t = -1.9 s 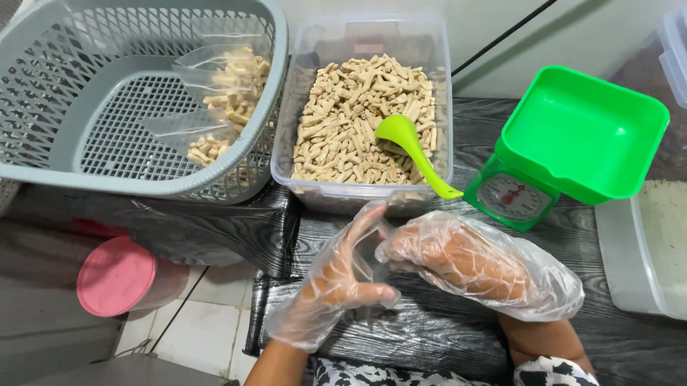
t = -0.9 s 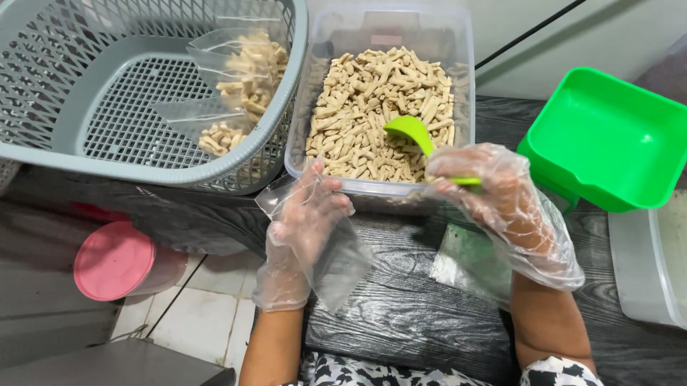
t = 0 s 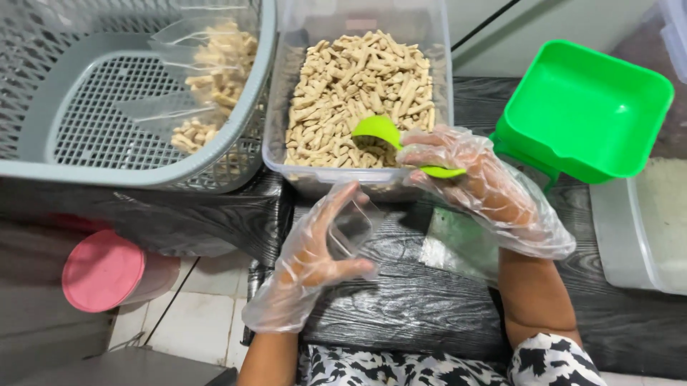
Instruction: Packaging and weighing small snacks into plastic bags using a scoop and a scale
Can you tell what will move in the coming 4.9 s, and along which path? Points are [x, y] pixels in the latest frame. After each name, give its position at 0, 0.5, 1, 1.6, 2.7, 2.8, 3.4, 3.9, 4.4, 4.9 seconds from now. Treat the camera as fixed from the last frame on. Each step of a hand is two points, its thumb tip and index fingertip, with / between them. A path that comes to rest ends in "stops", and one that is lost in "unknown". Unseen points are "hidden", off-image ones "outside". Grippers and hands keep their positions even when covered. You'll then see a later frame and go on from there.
lime green plastic scoop: [404, 145] [384, 157] [403, 144] [412, 125] [404, 134] [393, 120] [403, 144] [411, 145] [412, 143] [425, 131]
small clear plastic bag: [352, 231] [330, 221] [325, 205] [325, 198] stops
left hand: [377, 277]/[359, 181] [370, 240]/[314, 170] [366, 214]/[300, 155] [363, 206]/[301, 146] [361, 196]/[294, 139] stops
right hand: [415, 178]/[399, 160] [392, 170]/[391, 165] [410, 127]/[409, 124] [450, 96]/[446, 104] [421, 185]/[409, 180] [401, 161]/[386, 144] [435, 151]/[412, 157] [423, 128]/[398, 148] [424, 128]/[409, 146] [469, 87]/[453, 104]

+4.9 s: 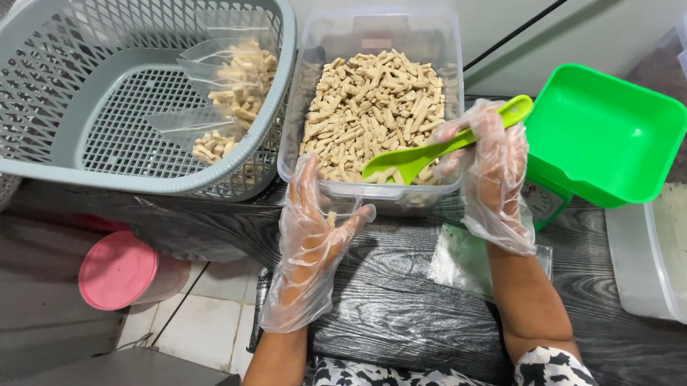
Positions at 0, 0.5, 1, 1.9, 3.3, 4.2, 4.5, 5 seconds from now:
lime green plastic scoop: [436, 150] [446, 134] [392, 202] [398, 161] [411, 137] [391, 156] [433, 126] [424, 148]
small clear plastic bag: [336, 210] [336, 209] [335, 203] [338, 183] [327, 161] [335, 156] stops
left hand: [375, 212]/[311, 151] [376, 213]/[313, 154] [371, 207]/[309, 153] [375, 195]/[312, 123] [353, 178]/[305, 112] [366, 168]/[303, 104] [364, 170]/[305, 103] [365, 172]/[310, 104]
right hand: [480, 110]/[463, 125] [516, 108]/[504, 118] [422, 245]/[406, 216] [416, 165]/[405, 172] [455, 108]/[446, 119] [434, 220]/[426, 210] [477, 160]/[461, 150] [446, 135]/[433, 148]

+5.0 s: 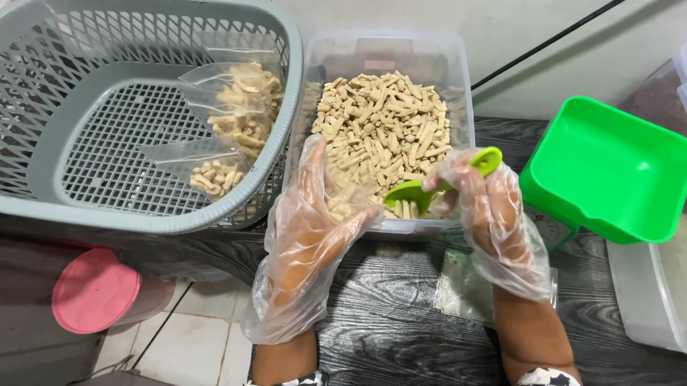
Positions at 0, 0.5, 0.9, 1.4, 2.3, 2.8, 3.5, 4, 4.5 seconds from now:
lime green plastic scoop: [438, 184] [459, 174] [476, 162] [444, 189] [428, 194] [437, 184] [468, 156] [441, 200] [490, 205]
small clear plastic bag: [347, 193] [348, 192] [348, 193] [348, 193] [333, 196] [336, 194] [338, 193] [354, 191] [335, 198]
left hand: [378, 210]/[318, 137] [378, 210]/[320, 137] [377, 212]/[321, 136] [382, 211]/[317, 137] [364, 204]/[297, 134] [365, 206]/[301, 135] [368, 207]/[303, 135] [388, 211]/[328, 137] [370, 206]/[296, 136]
right hand: [461, 172]/[448, 185] [502, 131]/[497, 156] [553, 132]/[546, 144] [493, 236]/[511, 215] [452, 192]/[440, 195] [459, 150]/[453, 176] [555, 137]/[543, 138] [503, 268]/[518, 240] [573, 301]/[574, 265]

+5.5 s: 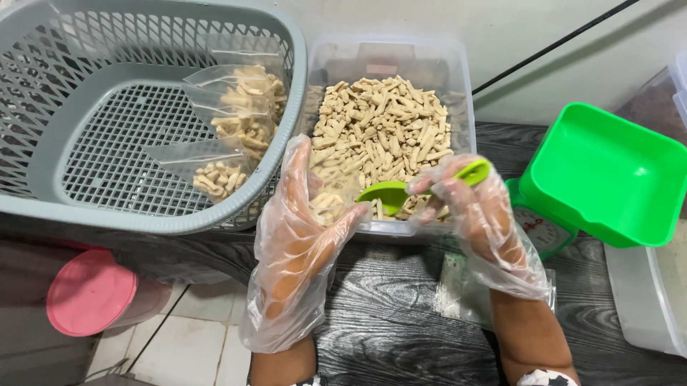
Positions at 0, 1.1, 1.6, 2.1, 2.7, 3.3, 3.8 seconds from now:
lime green plastic scoop: [419, 187] [476, 160] [427, 206] [401, 179] [372, 175] [356, 161] [433, 156]
small clear plastic bag: [331, 199] [342, 197] [343, 195] [309, 208] [305, 223] [297, 230] [293, 223]
left hand: [366, 209]/[300, 139] [371, 212]/[312, 140] [373, 211]/[307, 139] [352, 212]/[266, 140] [350, 230]/[270, 151] [347, 239]/[260, 152] [340, 234]/[253, 150]
right hand: [445, 179]/[442, 184] [563, 158]/[559, 152] [481, 279]/[503, 273] [439, 165]/[450, 168] [389, 156]/[400, 152] [370, 144]/[382, 138] [445, 135]/[462, 126]

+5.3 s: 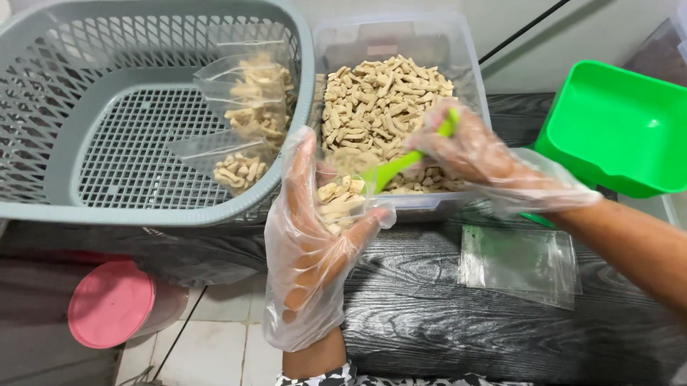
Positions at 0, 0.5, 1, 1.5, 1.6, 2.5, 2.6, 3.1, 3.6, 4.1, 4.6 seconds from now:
lime green plastic scoop: [408, 160] [392, 52] [398, 118] [412, 97] [374, 118] [455, 137] [463, 136] [472, 137] [458, 145] [469, 143] [488, 130]
small clear plastic bag: [343, 199] [329, 202] [323, 203] [325, 205] [327, 204] [343, 197] [348, 193] [361, 180] [369, 178] stops
left hand: [389, 212]/[304, 137] [379, 210]/[281, 137] [372, 213]/[279, 138] [375, 214]/[278, 138] [377, 214]/[280, 138] [387, 209]/[307, 133] [389, 204]/[315, 131] [395, 191]/[333, 123] stops
right hand: [411, 138]/[425, 134] [403, 40]/[425, 26] [412, 95]/[419, 82] [420, 75]/[442, 63] [383, 96]/[397, 97] [469, 118]/[497, 102] [481, 121]/[513, 101] [501, 133]/[526, 117] [491, 113]/[503, 108] [507, 100]/[524, 100] [549, 130]/[580, 127]

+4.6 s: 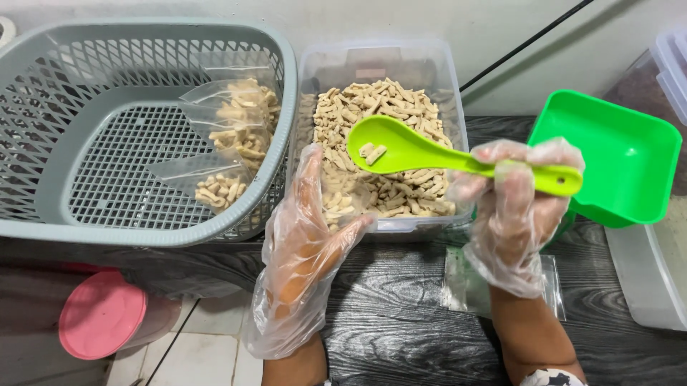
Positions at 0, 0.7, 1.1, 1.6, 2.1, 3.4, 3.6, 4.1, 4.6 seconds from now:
lime green plastic scoop: [453, 160] [418, 151] [433, 163] [442, 163] [452, 155] [397, 171] [391, 190] [433, 171] [444, 160]
small clear plastic bag: [342, 203] [334, 198] [337, 198] [339, 197] [338, 198] [313, 210] [321, 208] [326, 201] [331, 199]
left hand: [370, 217]/[313, 147] [367, 211]/[295, 141] [368, 210]/[298, 142] [366, 214]/[301, 144] [367, 215]/[300, 145] [353, 219]/[274, 149] [357, 218]/[282, 145] [360, 212]/[291, 143] [366, 211]/[296, 143]
right hand: [510, 162]/[539, 160] [448, 181]/[446, 173] [453, 162]/[459, 169] [485, 127]/[478, 148] [518, 125]/[516, 131] [435, 193]/[426, 193] [409, 202]/[397, 207] [482, 137]/[480, 146] [521, 129]/[517, 128]

